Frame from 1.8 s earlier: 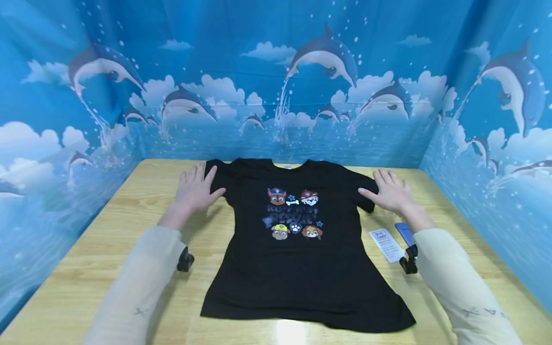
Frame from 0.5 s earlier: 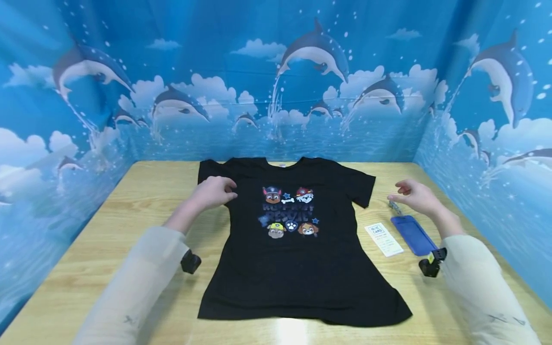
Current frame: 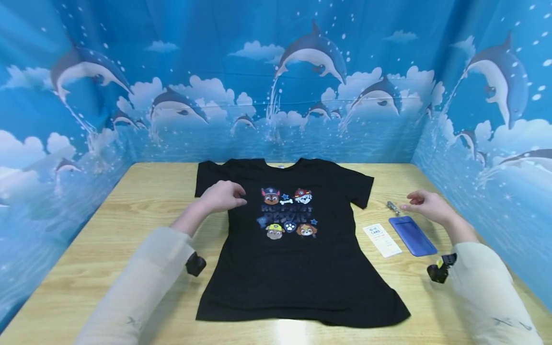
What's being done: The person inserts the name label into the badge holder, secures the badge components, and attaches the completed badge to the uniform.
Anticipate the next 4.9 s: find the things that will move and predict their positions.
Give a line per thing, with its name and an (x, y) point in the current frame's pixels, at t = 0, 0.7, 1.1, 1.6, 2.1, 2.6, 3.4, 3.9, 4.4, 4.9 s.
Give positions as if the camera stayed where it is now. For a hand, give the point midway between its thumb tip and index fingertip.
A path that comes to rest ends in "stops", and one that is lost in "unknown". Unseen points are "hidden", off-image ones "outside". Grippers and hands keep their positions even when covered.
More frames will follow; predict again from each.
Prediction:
left hand: (244, 199) (258, 204) (272, 208) (285, 210) (296, 213) (302, 215) (317, 214) (330, 213) (342, 212) (348, 208)
right hand: (405, 201) (408, 214) (407, 218) (407, 221) (407, 222) (408, 224) (411, 224) (410, 220) (411, 216) (415, 205)

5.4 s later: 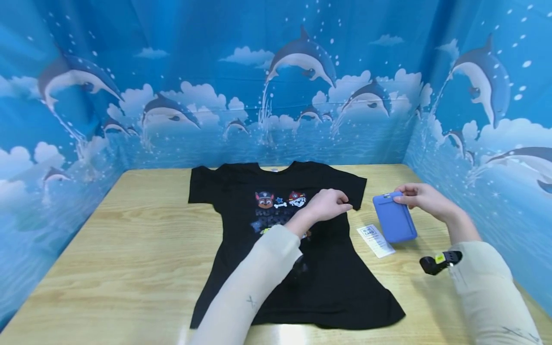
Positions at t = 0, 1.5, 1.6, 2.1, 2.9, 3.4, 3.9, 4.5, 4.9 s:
blue badge holder: (394, 218) (366, 211) (365, 211) (354, 209) (331, 205) (317, 203) (305, 202) (291, 203) (281, 205)
left hand: (349, 204) (351, 196) (349, 196) (340, 192) (318, 188) (305, 186) (293, 186) (279, 187) (269, 188)
right hand: (394, 196) (367, 193) (366, 194) (357, 192) (334, 187) (321, 185) (309, 185) (294, 185) (285, 188)

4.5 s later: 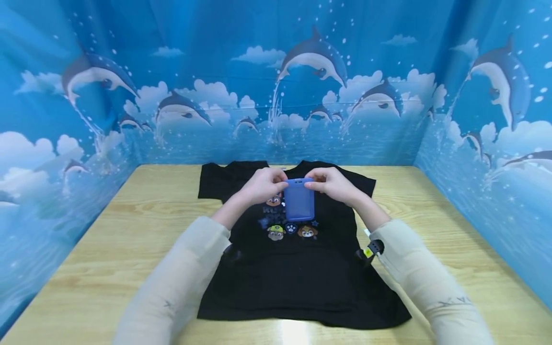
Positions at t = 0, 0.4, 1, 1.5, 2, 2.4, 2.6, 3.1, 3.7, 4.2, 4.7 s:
blue badge holder: (299, 200) (289, 202) (283, 202) (284, 202) (283, 202) (283, 203) (284, 203) (285, 202) (282, 204) (280, 207) (279, 210)
left hand: (287, 185) (278, 186) (273, 184) (274, 186) (273, 187) (274, 188) (274, 188) (277, 185) (281, 185) (281, 189) (281, 193)
right hand: (303, 183) (293, 185) (289, 186) (287, 186) (285, 183) (284, 183) (284, 183) (284, 180) (284, 179) (284, 178) (285, 183)

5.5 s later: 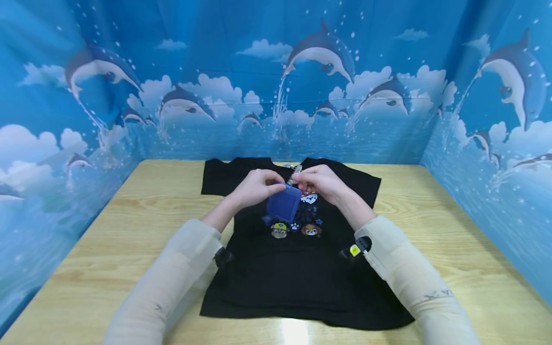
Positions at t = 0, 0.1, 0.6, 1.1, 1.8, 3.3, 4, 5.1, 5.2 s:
blue badge holder: (284, 203) (284, 201) (285, 195) stops
left hand: (285, 185) (284, 182) (276, 178) (284, 175) stops

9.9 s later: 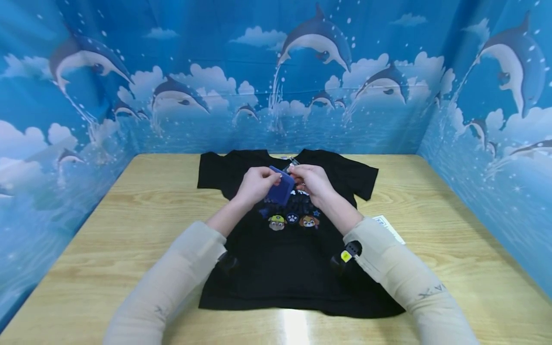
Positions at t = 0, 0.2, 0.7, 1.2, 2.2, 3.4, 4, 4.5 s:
metal badge clip with strap: (293, 164) (295, 163) (296, 163) (295, 164) (304, 161) (309, 164) (315, 167) (326, 169)
left hand: (278, 177) (279, 175) (281, 175) (282, 177) (264, 181) stops
right hand: (288, 169) (288, 169) (286, 171) (287, 172) (298, 169) (304, 170) (310, 173) (322, 173)

